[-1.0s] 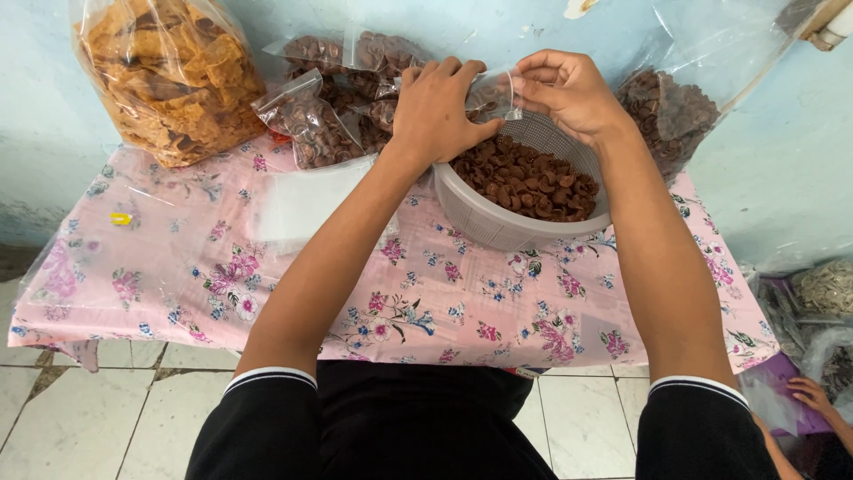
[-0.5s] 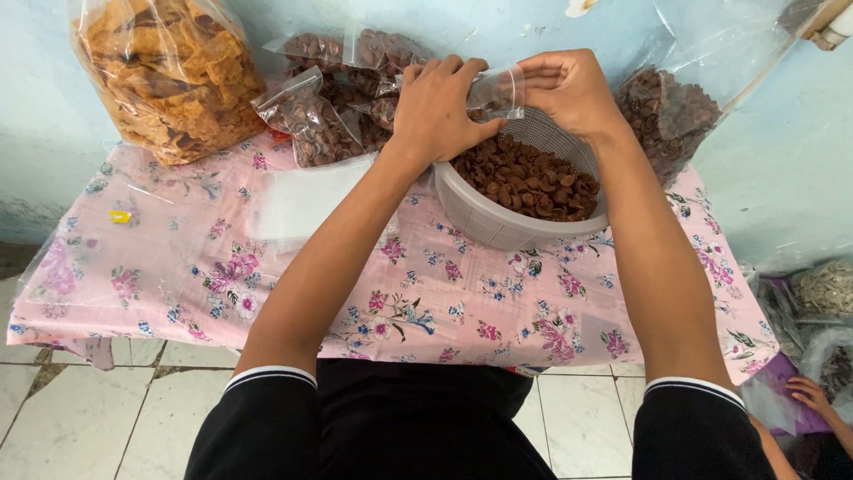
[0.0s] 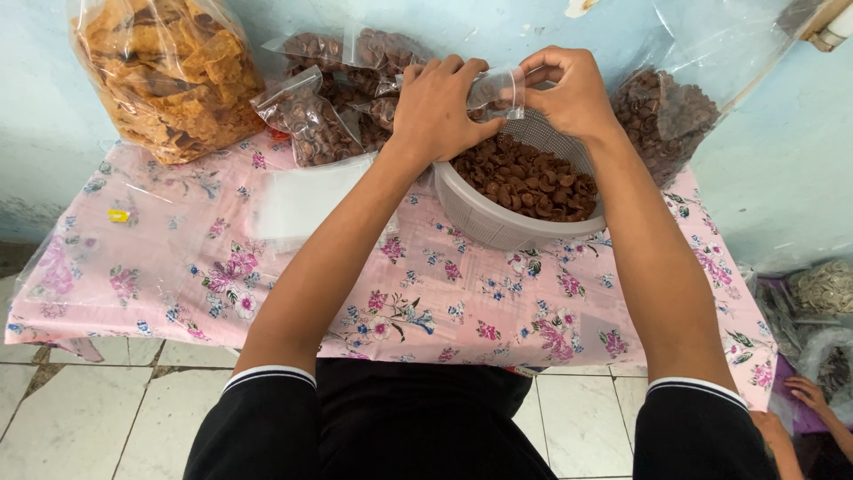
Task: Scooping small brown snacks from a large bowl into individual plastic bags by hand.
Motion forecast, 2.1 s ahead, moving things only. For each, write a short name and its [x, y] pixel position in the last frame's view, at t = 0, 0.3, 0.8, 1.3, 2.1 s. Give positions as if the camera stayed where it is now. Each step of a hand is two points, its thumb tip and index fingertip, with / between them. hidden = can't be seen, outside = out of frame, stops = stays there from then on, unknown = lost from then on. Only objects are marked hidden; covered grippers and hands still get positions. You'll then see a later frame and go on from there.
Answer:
right hand: [499, 92]/[514, 78] [502, 86]/[513, 78] [503, 99]/[501, 87] [507, 99]/[501, 80] [532, 64]/[528, 64]

